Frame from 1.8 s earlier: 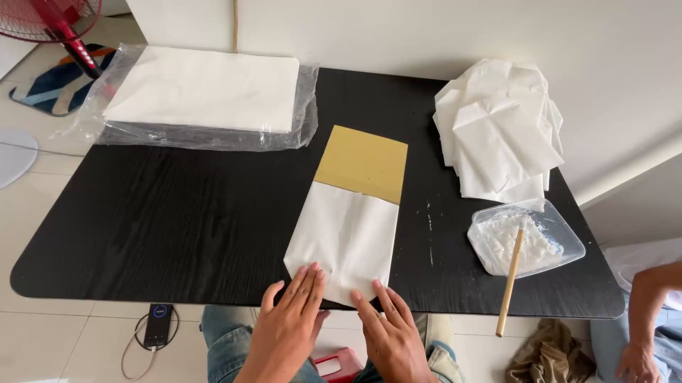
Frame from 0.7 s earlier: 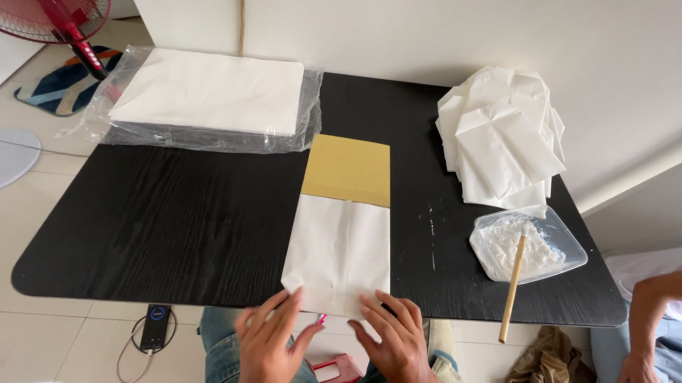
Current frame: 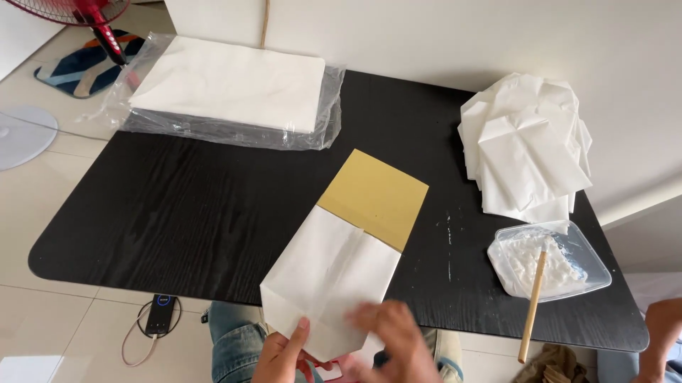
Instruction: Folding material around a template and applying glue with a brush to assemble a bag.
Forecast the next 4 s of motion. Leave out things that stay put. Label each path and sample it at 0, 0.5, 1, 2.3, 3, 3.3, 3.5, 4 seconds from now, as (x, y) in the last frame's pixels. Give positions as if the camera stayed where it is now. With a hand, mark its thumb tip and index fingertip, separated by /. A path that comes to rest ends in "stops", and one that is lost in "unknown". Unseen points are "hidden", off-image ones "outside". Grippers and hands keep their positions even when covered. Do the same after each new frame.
folded white paper bag: (329, 283) (335, 282) (337, 297) (334, 345) (337, 338) (344, 329) (344, 322) (344, 323)
yellow cardboard template: (373, 200) (367, 209) (341, 223) (347, 272) (350, 242) (364, 235) (368, 223) (369, 226)
left hand: (302, 323)/(310, 315) (309, 318)/(323, 329) (288, 313)/(324, 301) (332, 356)/(334, 351) (327, 350)/(308, 319) (324, 345)/(311, 310) (324, 342)/(313, 313) (331, 351)/(324, 319)
right hand: (337, 358)/(346, 324) (380, 173)/(410, 176) (363, 279)/(371, 260) (380, 163)/(393, 201) (364, 156)/(382, 187) (387, 172)/(386, 177) (384, 159)/(394, 158) (392, 296)/(420, 277)

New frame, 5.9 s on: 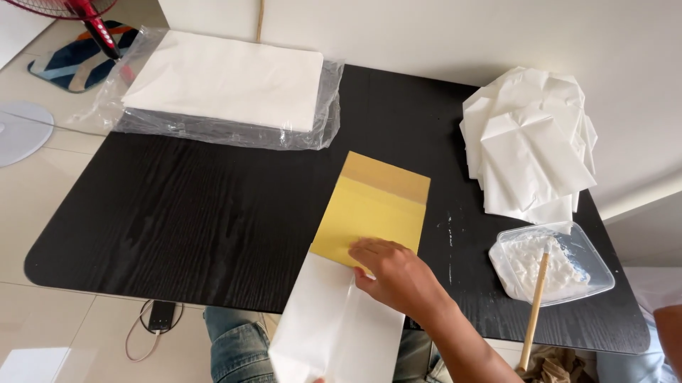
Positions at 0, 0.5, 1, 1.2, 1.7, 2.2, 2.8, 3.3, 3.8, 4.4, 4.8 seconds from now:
folded white paper bag: hidden hidden (350, 288) (433, 261) (487, 177) (530, 157) (515, 164) (534, 162) stops
yellow cardboard template: (373, 216) (373, 218) (400, 210) (400, 210) (400, 210) (400, 210) (400, 210) (400, 210) (341, 215) (325, 220) (323, 214)
right hand: (363, 275)/(354, 253) (354, 260)/(344, 238) (390, 315)/(381, 306) (482, 290)/(477, 272) (601, 361)/(620, 338) outside/(509, 378) outside/(509, 379) unknown

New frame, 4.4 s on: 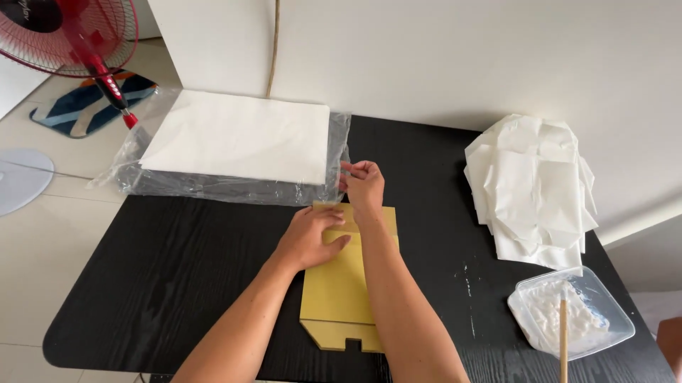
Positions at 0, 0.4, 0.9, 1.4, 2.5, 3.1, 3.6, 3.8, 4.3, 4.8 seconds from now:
yellow cardboard template: (343, 277) (341, 273) (344, 259) (339, 266) (339, 266) (339, 270) (340, 266) (344, 268) (353, 267) (358, 278)
flat white paper sheet: (243, 136) (243, 136) (243, 136) (241, 138) (245, 137) (244, 137) (249, 130) (256, 130) (398, 139) (498, 303)
left hand: (347, 239)/(343, 223) (347, 236)/(344, 223) (341, 235)/(343, 222) (338, 234)/(338, 224) (332, 217)/(330, 216) (335, 218)/(331, 215) (335, 218)/(330, 213) (333, 217)/(329, 214) (333, 216)/(330, 211) (369, 285)/(348, 188)
right hand: (346, 177)/(353, 168) (315, 175)/(328, 176) (326, 178)/(329, 177) (323, 177)/(325, 182) (321, 189)/(327, 173) (332, 177)/(326, 176) (333, 157)/(328, 156) (349, 150)/(349, 146) (452, 128)/(472, 134) outside

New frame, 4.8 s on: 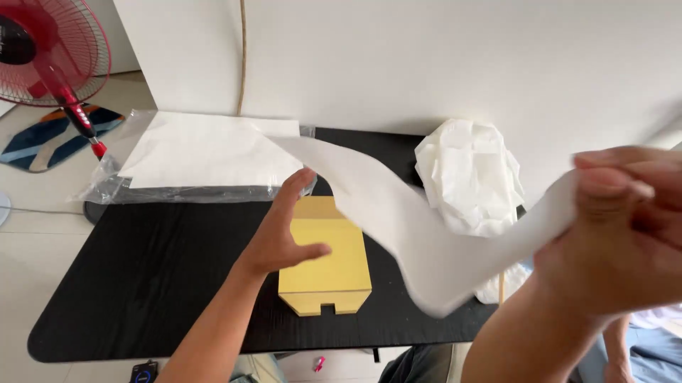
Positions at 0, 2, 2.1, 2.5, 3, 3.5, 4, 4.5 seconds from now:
yellow cardboard template: (324, 255) (324, 255) (324, 255) (324, 255) (329, 261) (329, 219) (325, 213) (315, 272)
flat white paper sheet: (416, 234) (316, 367) (313, 362) outside outside (260, 337) (287, 315) (322, 299)
right hand: (607, 167)/(606, 170) (375, 323)/(378, 317) (376, 320)/(378, 315) (369, 328)/(375, 317) (354, 305)/(349, 300) (367, 222)/(361, 229) (366, 212)/(357, 222) (327, 317)/(328, 313)

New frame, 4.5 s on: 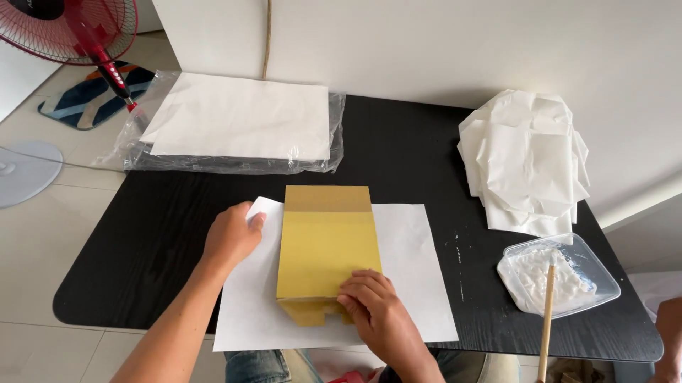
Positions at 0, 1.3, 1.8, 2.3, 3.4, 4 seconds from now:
yellow cardboard template: (328, 252) (333, 239) (329, 234) (326, 229) (329, 229) (339, 213)
flat white paper sheet: (336, 277) (322, 280) (327, 279) (324, 290) (325, 301) (330, 311)
left hand: (258, 218)/(252, 217) (301, 298)/(289, 265) (302, 301)/(283, 262) (305, 295)/(284, 261) (314, 290)/(282, 254) (328, 307)/(286, 266)
right hand: (338, 302)/(339, 297) (333, 294)/(336, 267) (328, 282)/(316, 271) (329, 269)/(341, 237) (342, 246)/(327, 235) (362, 200)/(389, 187)

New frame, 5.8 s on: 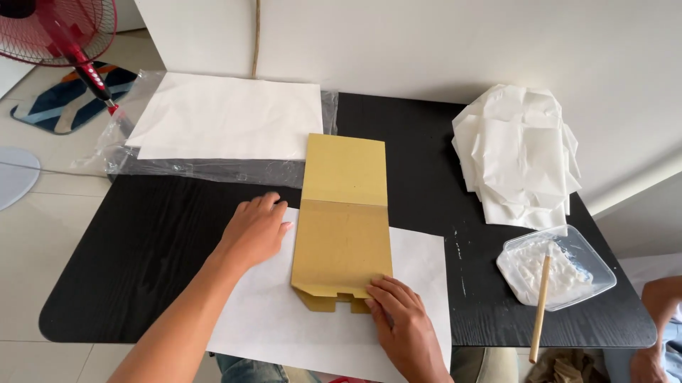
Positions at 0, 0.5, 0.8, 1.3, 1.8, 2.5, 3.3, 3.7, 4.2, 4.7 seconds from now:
flat white paper sheet: (330, 317) (331, 325) (328, 322) (357, 318) (338, 325) (332, 324) (330, 324) stops
left hand: (287, 223)/(280, 214) (297, 225)/(286, 204) (294, 216)/(285, 211) (284, 209)/(281, 210) (277, 204)/(279, 204) (282, 205)/(282, 206) (281, 203)/(279, 204) (281, 201)/(277, 202) (288, 209)/(287, 199) (285, 207)/(283, 194)
right hand: (368, 305)/(368, 293) (380, 302)/(379, 294) (379, 300)/(378, 293) (379, 295)/(378, 289) (374, 306)/(373, 300) (371, 310)/(370, 305) (368, 310)/(367, 302) (368, 315)/(364, 304) (372, 308)/(364, 299) (370, 305)/(363, 296)

